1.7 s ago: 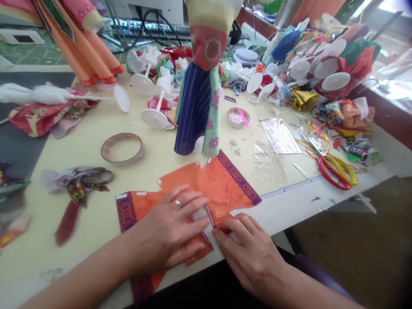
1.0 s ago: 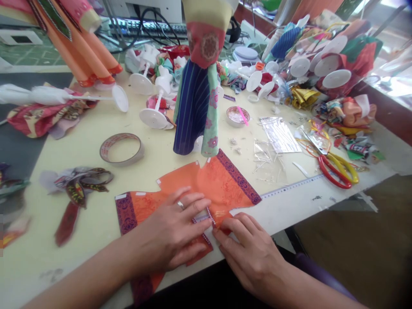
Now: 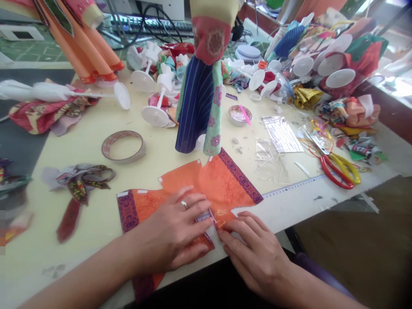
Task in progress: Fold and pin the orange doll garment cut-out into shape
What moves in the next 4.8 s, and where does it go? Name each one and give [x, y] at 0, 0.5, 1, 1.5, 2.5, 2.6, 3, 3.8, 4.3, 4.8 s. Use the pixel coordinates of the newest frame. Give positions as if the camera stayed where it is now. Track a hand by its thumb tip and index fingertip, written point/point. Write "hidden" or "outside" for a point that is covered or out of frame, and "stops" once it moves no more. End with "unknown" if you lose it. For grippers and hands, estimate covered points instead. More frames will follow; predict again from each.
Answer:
left hand: [210, 244]/[218, 225] [209, 244]/[217, 224] [209, 244]/[218, 223] [208, 243]/[217, 223] [208, 243]/[215, 224] [208, 243]/[215, 224] [209, 244]/[216, 223] [203, 247]/[218, 218] [202, 267]/[217, 223] [212, 264]/[230, 230]
right hand: [234, 246]/[218, 236] [230, 235]/[215, 227] [231, 237]/[216, 230] [231, 238]/[214, 225] [230, 236]/[216, 227] [231, 236]/[216, 227] [231, 238]/[216, 226] [246, 250]/[231, 240] [253, 258]/[239, 250] [263, 261]/[249, 253]

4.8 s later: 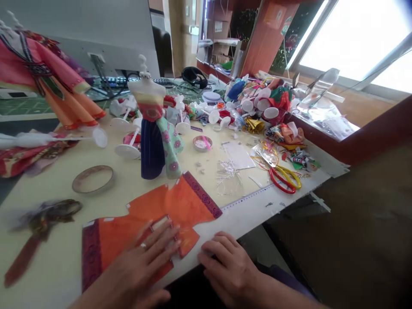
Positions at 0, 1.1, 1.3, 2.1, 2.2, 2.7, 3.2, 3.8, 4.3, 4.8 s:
left hand: [168, 284]/[184, 244] [175, 282]/[179, 252] [175, 282]/[179, 253] [174, 283]/[180, 254] [177, 281]/[182, 254] [239, 241]/[236, 219] [245, 230]/[237, 208] stops
right hand: [212, 269]/[201, 265] [234, 192]/[232, 192] [233, 191]/[232, 192] [233, 190]/[234, 194] [235, 191]/[234, 192] [239, 204]/[236, 206] [240, 206]/[235, 204] [240, 205]/[235, 203] [239, 205]/[234, 202] [239, 205]/[237, 206]

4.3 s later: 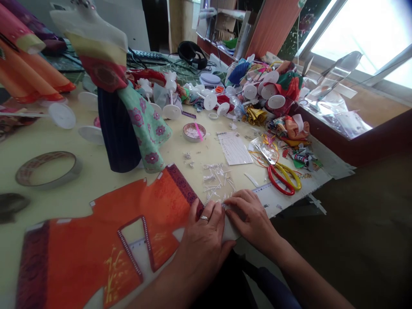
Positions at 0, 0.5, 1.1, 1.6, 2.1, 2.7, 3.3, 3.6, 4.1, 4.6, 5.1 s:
clear plastic sheet of pearl strips: [218, 182] [218, 182] [218, 182] [219, 183] [218, 182] [219, 184] [221, 185] [223, 202] [229, 213] [230, 212] [225, 209]
left hand: [235, 236]/[228, 209] [235, 236]/[227, 209] [235, 235]/[227, 209] [234, 236]/[227, 210] [235, 236]/[228, 209] [233, 235]/[228, 209] [231, 234]/[227, 214] [232, 239]/[233, 221] [237, 236]/[238, 233] [238, 224]/[237, 230] [240, 223]/[240, 226]
right hand: [230, 209]/[224, 205] [230, 208]/[227, 210] [230, 208]/[226, 208] [230, 208]/[226, 206] [231, 207]/[229, 211] [231, 208]/[227, 209] [242, 215]/[236, 208] [243, 212]/[238, 218] [249, 213]/[246, 218] [250, 224]/[246, 229] [247, 227]/[241, 230]

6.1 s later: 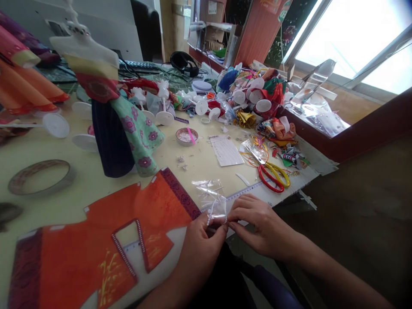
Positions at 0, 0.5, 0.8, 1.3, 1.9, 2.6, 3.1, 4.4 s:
clear plastic sheet of pearl strips: [213, 202] [211, 201] [216, 204] [206, 173] stops
tiny pearl trim piece: hidden hidden [230, 214] [233, 199] [179, 245] [150, 297] [152, 295] [150, 283]
left hand: [231, 223]/[234, 225] [230, 223]/[232, 224] [229, 221]/[226, 226] [225, 203]/[220, 198] outside/[184, 301] [147, 284]/outside [150, 289]/outside [148, 279]/[153, 291]
right hand: [233, 222]/[228, 228] [235, 220]/[230, 227] [235, 212]/[235, 220] [237, 196]/[236, 204] [189, 243]/[181, 251] [167, 290]/[155, 299] [167, 291]/[155, 301] [163, 283]/[144, 293]

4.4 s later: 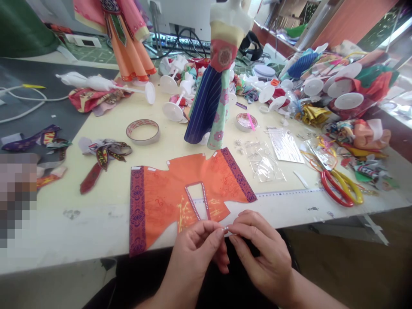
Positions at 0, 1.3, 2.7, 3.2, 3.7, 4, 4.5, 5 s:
tiny pearl trim piece: [227, 230] [225, 225] [221, 219] [208, 213] stops
left hand: [226, 226]/[226, 237] [229, 226]/[231, 233] [210, 249]/[222, 244] [205, 243]/[211, 232] stops
right hand: [237, 234]/[228, 234] [238, 230]/[227, 229] [229, 218]/[223, 222] [215, 214]/[209, 215] stops

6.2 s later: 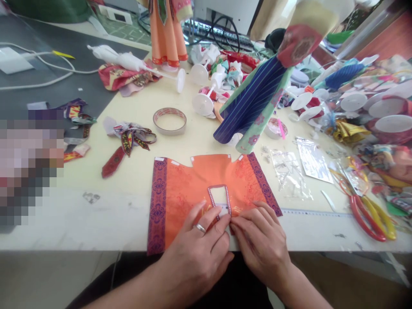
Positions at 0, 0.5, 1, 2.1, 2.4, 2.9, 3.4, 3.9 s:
orange doll garment cut-out: [209, 187] [209, 187] [209, 187] [209, 187] [209, 187] [209, 187] [212, 188] [224, 148]
left hand: [231, 250]/[231, 235] [230, 249]/[231, 235] [230, 248]/[231, 235] [237, 251]/[242, 222] [207, 234]/[224, 215] [162, 204]/[176, 193] [170, 192]/[173, 193] [157, 130]/[164, 137]
right hand: [238, 224]/[231, 224] [243, 230]/[233, 226] [244, 234]/[232, 225] [261, 241]/[251, 237] [285, 234]/[276, 227] [284, 221]/[274, 215] [261, 189]/[256, 194] [304, 166]/[303, 171]

